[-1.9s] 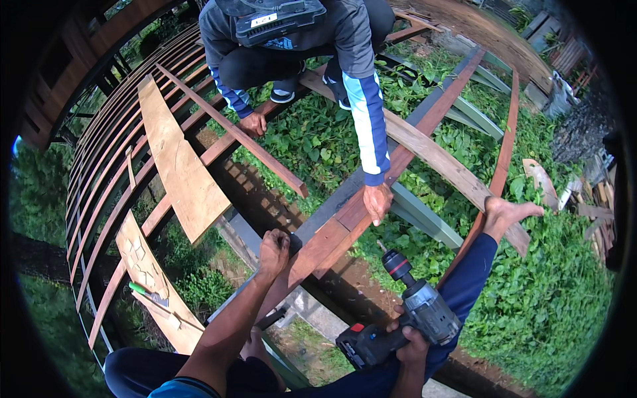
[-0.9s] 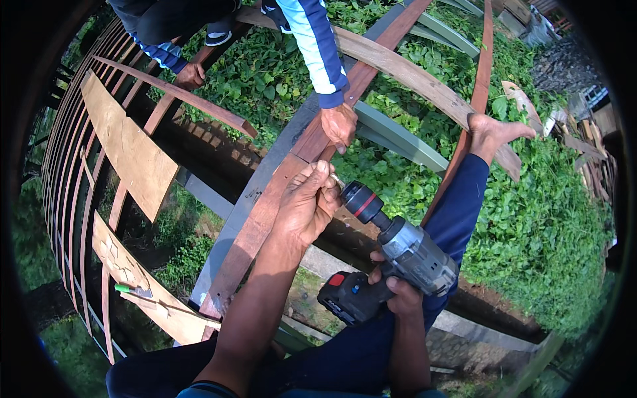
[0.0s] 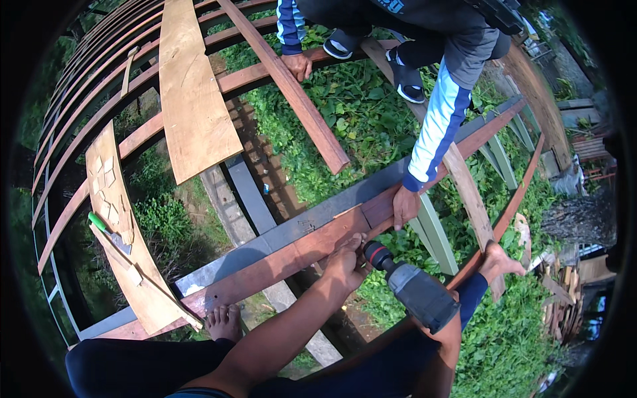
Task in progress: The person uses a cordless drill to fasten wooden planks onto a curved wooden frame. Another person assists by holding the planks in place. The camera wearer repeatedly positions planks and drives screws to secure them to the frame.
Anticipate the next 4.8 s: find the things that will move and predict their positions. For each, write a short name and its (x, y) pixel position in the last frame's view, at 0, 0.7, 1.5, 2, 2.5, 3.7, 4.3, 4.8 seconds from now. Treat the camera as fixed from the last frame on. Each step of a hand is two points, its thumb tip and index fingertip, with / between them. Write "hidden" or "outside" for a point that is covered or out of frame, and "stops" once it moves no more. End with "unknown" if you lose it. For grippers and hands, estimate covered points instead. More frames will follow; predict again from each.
cordless drill: (414, 291) (417, 246) (395, 205) (400, 206) (389, 208) (400, 215) (393, 211) (392, 217)
left hand: (353, 233)/(362, 234) (352, 232)/(360, 228) (349, 228)/(355, 223) (350, 229)/(356, 224) (342, 256)/(356, 262) (324, 243)/(324, 236) stops
right hand: (410, 311)/(419, 281) (425, 276)/(423, 243) (412, 234)/(400, 205) (411, 237)/(402, 211) (403, 236)/(397, 212) (404, 247)/(401, 210) (403, 240)/(397, 209) (405, 245)/(396, 213)

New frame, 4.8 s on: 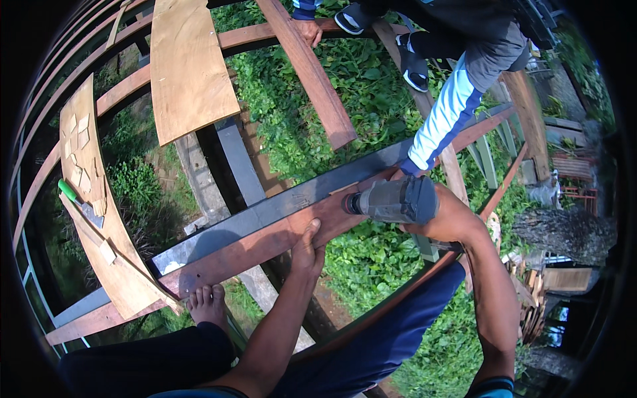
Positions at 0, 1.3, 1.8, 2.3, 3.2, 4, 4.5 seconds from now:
cordless drill: (394, 201) (393, 201) (386, 196) (384, 197) (438, 290) (428, 287) (422, 287)
left hand: (317, 221)/(316, 213) (312, 217)/(315, 211) (313, 218)/(316, 211) (312, 217)/(313, 214) (321, 252)/(316, 226) (282, 226)/(300, 202) (284, 201)/(296, 186)
right hand: (405, 230)/(398, 197) (395, 236)/(395, 192) (396, 224)/(393, 189) (394, 227)/(393, 194) (423, 310)/(426, 282) (408, 300)/(416, 281) (402, 300)/(412, 284)

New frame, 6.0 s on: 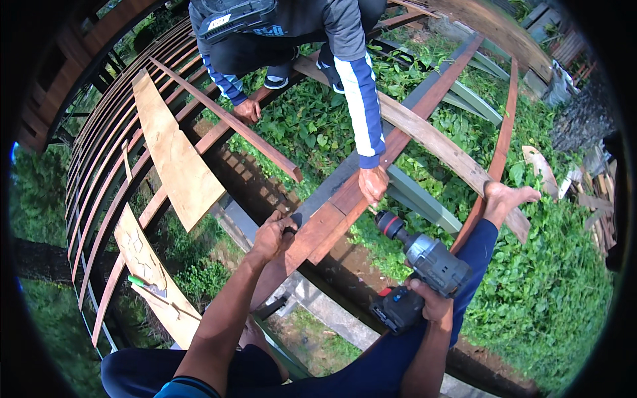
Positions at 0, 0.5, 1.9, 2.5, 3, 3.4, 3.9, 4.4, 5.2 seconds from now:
cordless drill: (430, 262) (427, 265) (406, 277) (423, 270) (433, 232) (422, 201) (411, 174) (399, 160) (451, 243)
small dark screw: (290, 229) (306, 213) (335, 233) (359, 237) (375, 215) (377, 198) (374, 188) hidden hidden
left hand: (289, 236)/(293, 229) (303, 214)/(307, 208) (331, 224)/(337, 232) (354, 227)/(360, 230) (365, 212)/(373, 211) (370, 197)/(377, 189) (372, 188)/(381, 182) (373, 190)/(381, 182) (358, 215)/(370, 218)
right hand: (412, 283)/(421, 258) (405, 287)/(411, 269) (387, 300)/(392, 285) (410, 295)/(418, 274) (419, 263)/(425, 243) (417, 228)/(423, 205) (412, 201)/(409, 172) (403, 186)/(398, 164) (428, 273)/(442, 251)

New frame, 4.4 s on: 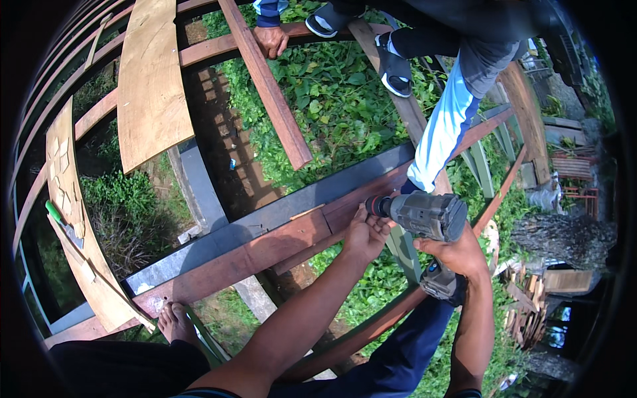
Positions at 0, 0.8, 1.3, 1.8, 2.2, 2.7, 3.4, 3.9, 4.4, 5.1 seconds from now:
cordless drill: (426, 215) (426, 312) (410, 321) (449, 348) hidden hidden (400, 281) (395, 285) (377, 270) (371, 264)
left hand: (361, 206)/(375, 204) (344, 237)/(355, 246) (133, 315)/(130, 310) (179, 239)/(177, 242) (187, 240)/(189, 243) (178, 240)/(177, 247) (181, 252)/(176, 254) (84, 258)/(84, 264) (87, 251)/(84, 262) (230, 235)/(223, 229)
right hand: (417, 245)/(421, 216) (396, 331)/(413, 313) (407, 332)/(429, 301) (394, 387)/(451, 318) outside/(536, 382) unknown

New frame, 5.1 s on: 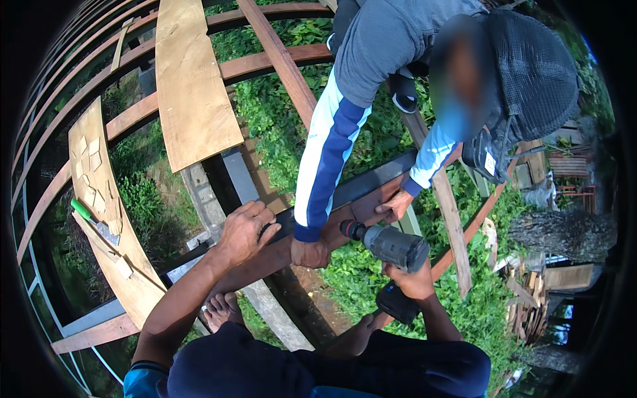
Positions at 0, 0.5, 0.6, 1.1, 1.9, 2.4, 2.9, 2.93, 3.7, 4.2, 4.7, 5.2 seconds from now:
cordless drill: (392, 247) (385, 243) (379, 246) (385, 233) (386, 226) (387, 224) (386, 227) (386, 225) (412, 251) (418, 268) (420, 269) (405, 261)
left hand: (277, 227)/(270, 222) (293, 211)/(292, 205) (293, 211)/(290, 207) (294, 237)/(286, 242) (330, 300)/(329, 294) (322, 287)/(322, 288) (321, 277)/(324, 280) (321, 277)/(324, 280) (304, 305)/(309, 304) (124, 187)/(124, 189) (112, 248)/(107, 248) (99, 247)/(93, 235)
right hand: (386, 266)/(388, 250) (383, 263)/(390, 241) (381, 261)/(386, 235) (381, 256)/(384, 233) (378, 255)/(383, 231) (378, 252)/(381, 230) (378, 255)/(382, 232) (378, 254)/(381, 232) (399, 276)/(409, 248) (409, 291)/(418, 271) (409, 296)/(415, 271) (392, 285)/(404, 254)

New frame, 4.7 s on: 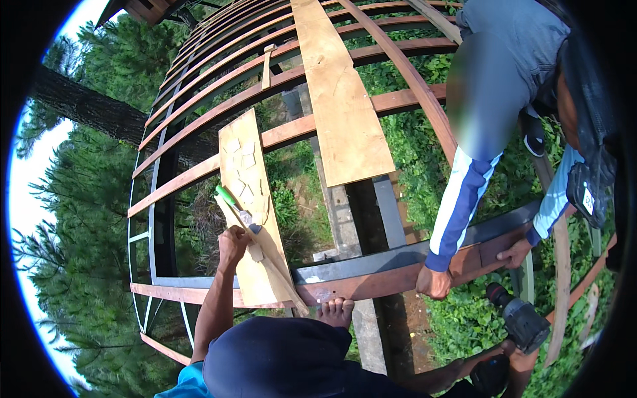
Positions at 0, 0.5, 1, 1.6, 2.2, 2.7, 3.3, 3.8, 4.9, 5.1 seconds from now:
cordless drill: (522, 320) (511, 308) (506, 286) (514, 270) (515, 289) (515, 290) (505, 292) (499, 303) (488, 320) (488, 318)
left hand: (247, 235)/(242, 233) (234, 230)/(230, 219) (428, 341)/(428, 349) (452, 266)/(460, 269) (460, 274)/(459, 272) (436, 282)/(442, 273) (442, 267)/(442, 261) (444, 273)/(444, 265) (447, 286)/(448, 276) (447, 285)/(446, 275)
right hand: (502, 345)/(517, 323) (493, 330)/(512, 302) (495, 309)/(504, 285) (507, 296)/(509, 273) (501, 314)/(506, 294) (500, 314)/(505, 295) (493, 317)/(500, 295) (490, 322)/(496, 303) (486, 332)/(495, 305) (483, 331)/(494, 302)

